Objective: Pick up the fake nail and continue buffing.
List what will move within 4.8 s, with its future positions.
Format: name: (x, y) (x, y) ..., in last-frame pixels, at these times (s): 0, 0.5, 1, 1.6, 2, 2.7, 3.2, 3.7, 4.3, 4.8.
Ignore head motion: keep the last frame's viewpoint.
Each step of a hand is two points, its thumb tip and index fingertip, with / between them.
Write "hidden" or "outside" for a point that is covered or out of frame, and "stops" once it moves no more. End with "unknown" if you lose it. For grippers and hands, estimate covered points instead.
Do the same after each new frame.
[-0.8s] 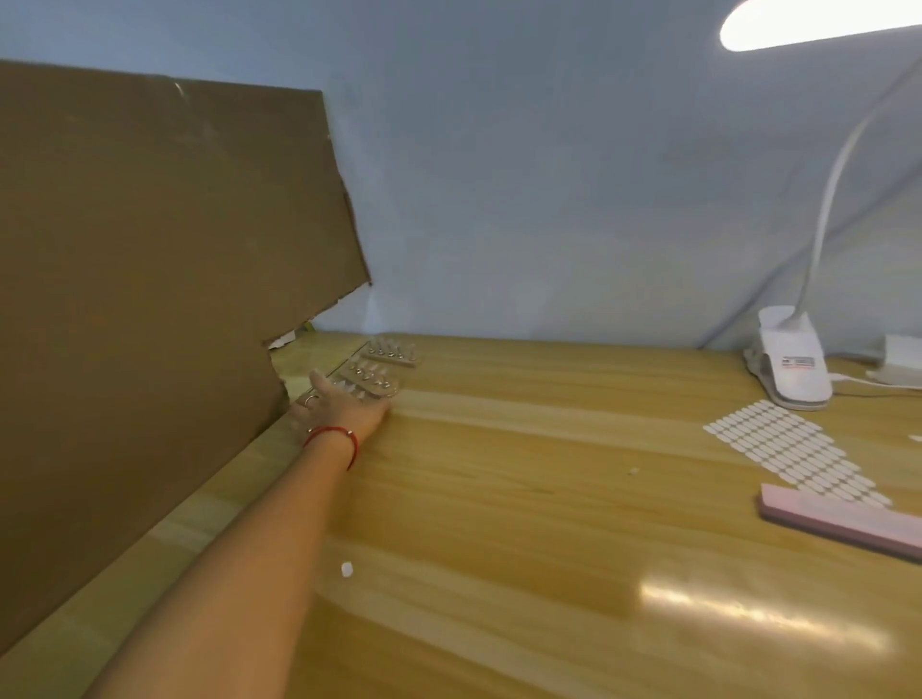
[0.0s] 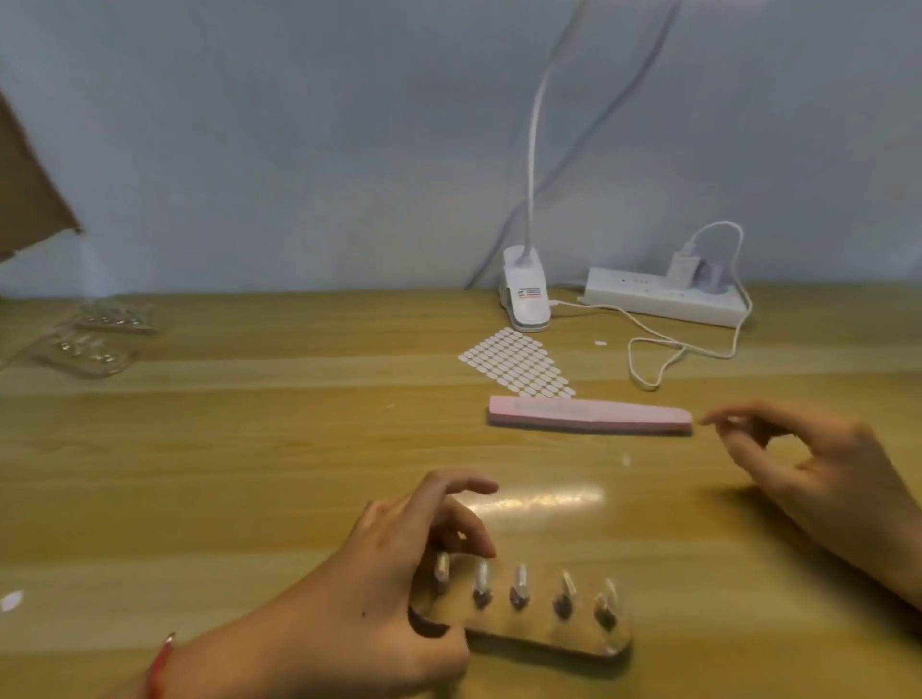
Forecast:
wooden nail stand with metal pegs: (521, 607) (536, 617) (541, 634) (540, 549) (536, 549) (536, 569) (518, 566) stops
pink nail buffer: (591, 415) (597, 378) (634, 406) (633, 411) (640, 406) (658, 404) (587, 473) (590, 476) (571, 470) (573, 462)
fake nail on a metal peg: (608, 605) (619, 586) (623, 592) (506, 466) (499, 463) (476, 573) (484, 483) hidden hidden hidden
left hand: (468, 641)/(503, 478) (494, 636)/(489, 610) outside/(510, 576) (503, 631)/(504, 537) (487, 538)/(520, 420) (499, 578)/(492, 558) (492, 490)/(511, 469) (496, 478)/(506, 476) (517, 509)/(522, 475) (511, 488)/(513, 472)
right hand: (709, 437)/(695, 433) (607, 406)/(577, 370) (654, 440)/(629, 402) (664, 436)/(635, 408) (668, 432)/(641, 405) (675, 420)/(643, 396) (587, 540)/(545, 493) (583, 529)/(552, 470) (584, 534)/(551, 476) (584, 534)/(549, 478)

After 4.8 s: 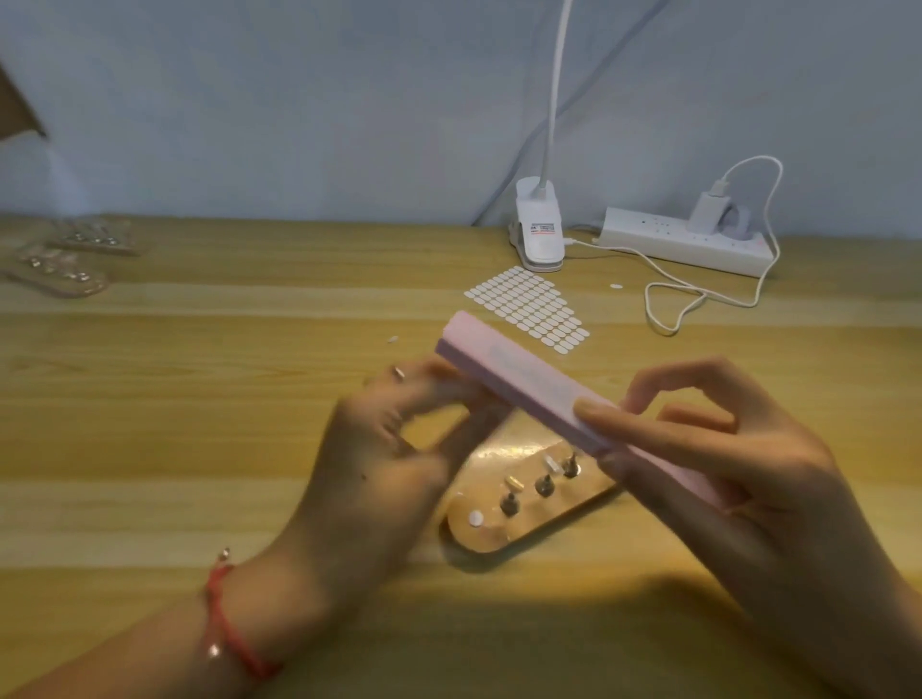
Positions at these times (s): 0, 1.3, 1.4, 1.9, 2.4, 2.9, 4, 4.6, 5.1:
pink nail buffer: (573, 411) (565, 284) (478, 406) (488, 391) (524, 339) (535, 321) (512, 347) (511, 352) (502, 356)
left hand: (529, 412)/(532, 396) (470, 413)/(498, 409) (483, 422)/(503, 412) (475, 412)/(499, 407) (466, 404)/(497, 398) (460, 409)/(493, 400) (481, 456)/(486, 427) (486, 460)/(492, 424) (477, 452)/(487, 425)
right hand: (608, 463)/(572, 404) (550, 322)/(495, 320) (488, 414)/(433, 404) (515, 397)/(458, 371) (561, 338)/(490, 336) (568, 331)/(499, 312) (553, 345)/(487, 326) (553, 350)/(487, 325) (551, 358)/(481, 332)

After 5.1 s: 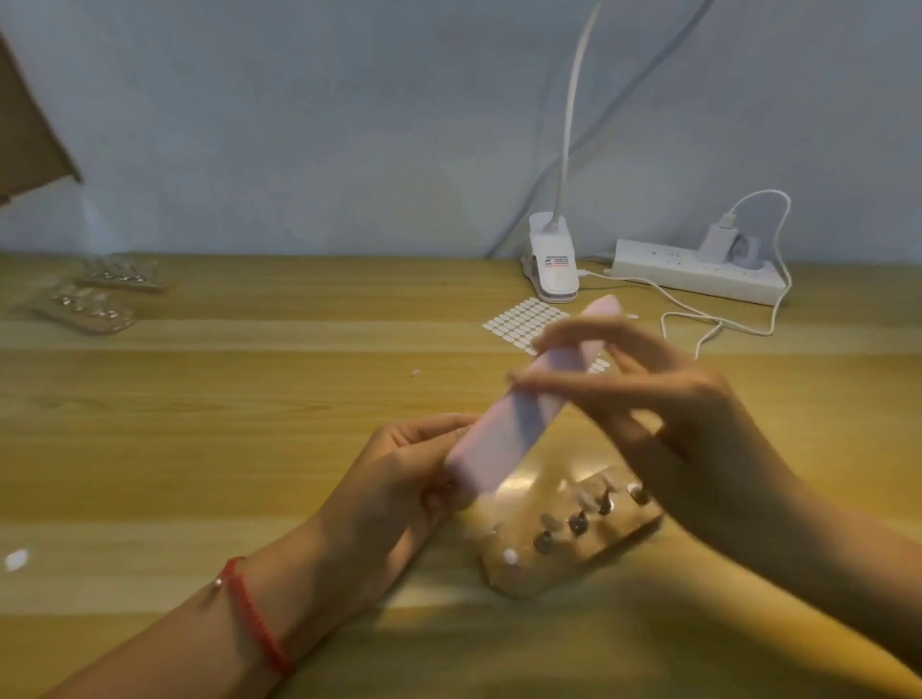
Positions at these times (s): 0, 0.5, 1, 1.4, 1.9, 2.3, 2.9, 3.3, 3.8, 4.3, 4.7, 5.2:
pink nail buffer: (534, 392) (492, 472) (487, 504) (629, 317) (571, 373) (571, 377) (566, 391) (549, 416) (552, 396) (568, 363) (505, 475) (579, 363)
left hand: (516, 491)/(525, 464) (526, 441)/(539, 411) (515, 452)/(541, 432) (519, 432)/(523, 407) (512, 442)/(534, 415) (531, 454)/(537, 433) (525, 452)/(568, 447) (521, 437)/(549, 433) (501, 426)/(538, 428) (497, 427)/(541, 428) (520, 435)/(545, 434) (516, 426)/(538, 426)
right hand: (582, 393)/(515, 370) (556, 443)/(472, 452) (527, 461)/(456, 486) (652, 320)/(614, 288) (603, 379)/(549, 373) (598, 383)/(546, 383) (600, 392)/(538, 403) (583, 418)/(517, 431) (575, 407)/(513, 407) (590, 368)/(533, 371) (516, 488)/(468, 484) (586, 375)/(532, 365)

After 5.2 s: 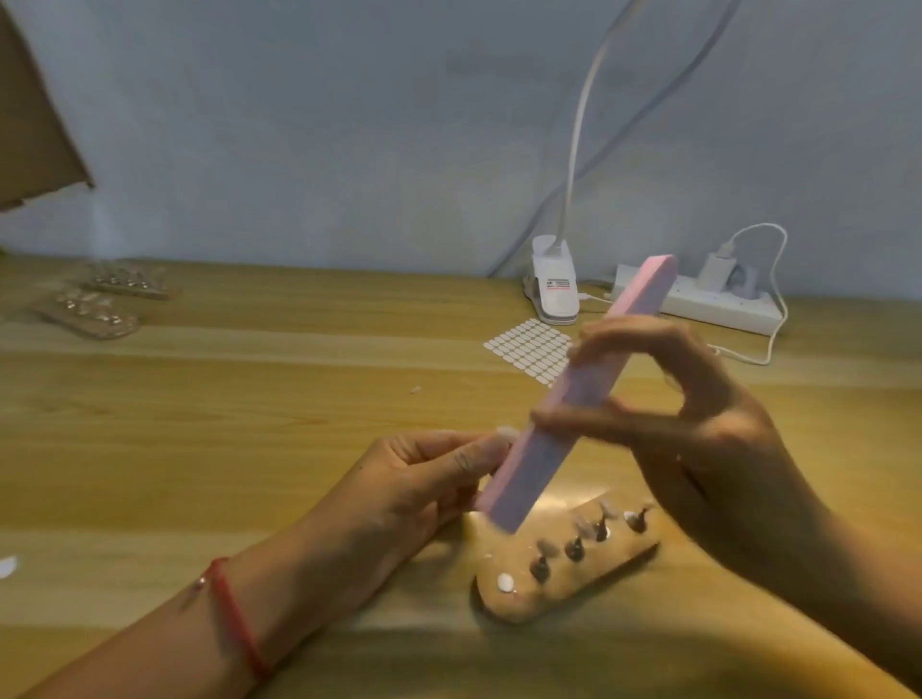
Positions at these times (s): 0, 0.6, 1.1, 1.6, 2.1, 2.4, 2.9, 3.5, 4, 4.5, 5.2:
pink nail buffer: (581, 389) (536, 441) (573, 380) (528, 426) (482, 528) (483, 526) (529, 447) (640, 329) (575, 386) (578, 379) (503, 485)
left hand: (517, 450)/(537, 450) (521, 473)/(538, 470) (527, 497)/(533, 474) (522, 499)/(528, 474) (517, 486)/(536, 469) (504, 473)/(534, 476) (516, 498)/(534, 484) (527, 464)/(534, 459) (528, 477)/(529, 451) (516, 484)/(527, 450) (504, 472)/(543, 461)
right hand: (587, 401)/(534, 389) (550, 450)/(495, 449) (596, 399)/(540, 383) (554, 431)/(501, 432) (494, 524)/(449, 515) (497, 535)/(455, 482) (562, 435)/(503, 438) (663, 333)/(635, 288) (611, 376)/(562, 355) (604, 390)/(549, 367) (538, 470)/(474, 481)

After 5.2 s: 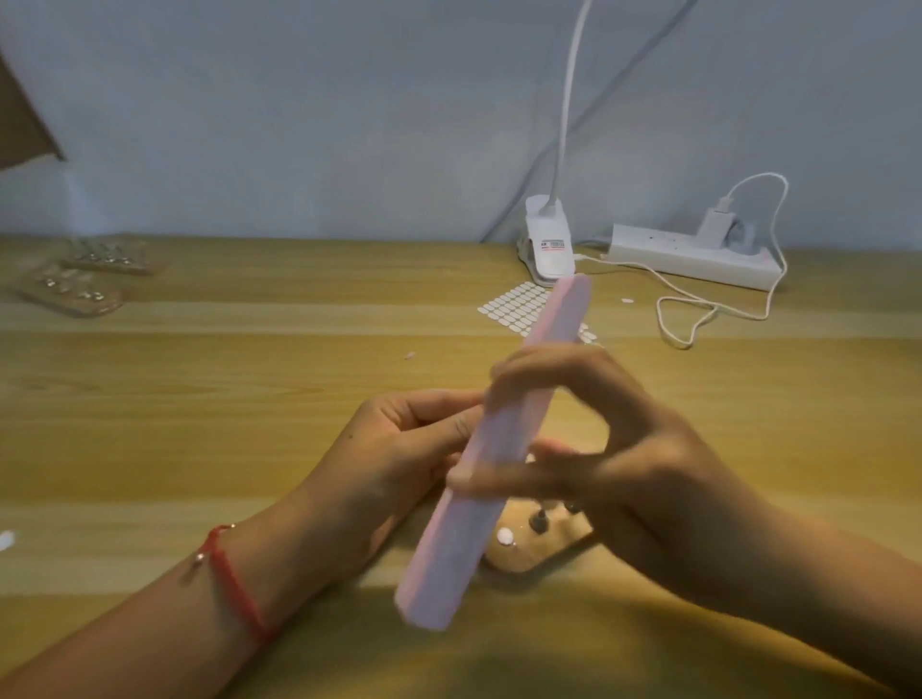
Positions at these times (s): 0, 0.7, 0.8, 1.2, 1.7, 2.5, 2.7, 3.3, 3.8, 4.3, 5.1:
pink nail buffer: (500, 440) (566, 340) (527, 395) (505, 414) (506, 434) (549, 369) (539, 378) (566, 342) (482, 468) (579, 380) (579, 380)
fake nail on a metal peg: hidden (492, 383) hidden hidden hidden hidden hidden (495, 383) (505, 390) (514, 397) (528, 418)
left hand: (500, 425)/(540, 415) (510, 418)/(534, 402) (498, 411)/(532, 407) (510, 427)/(535, 408) (521, 447)/(542, 431) (499, 432)/(530, 414) (495, 425)/(530, 414) (495, 426)/(527, 407) (496, 425)/(534, 412) (513, 414)/(533, 408) (523, 440)/(544, 436)
right hand: (535, 424)/(470, 437) (595, 346)/(539, 316) (572, 383)/(508, 367) (552, 400)/(482, 414) (562, 413)/(477, 427) (587, 378)/(512, 361) (579, 383)/(506, 377) (584, 343)/(530, 333) (521, 446)/(450, 469) (592, 385)/(561, 327) (552, 449)/(522, 390)

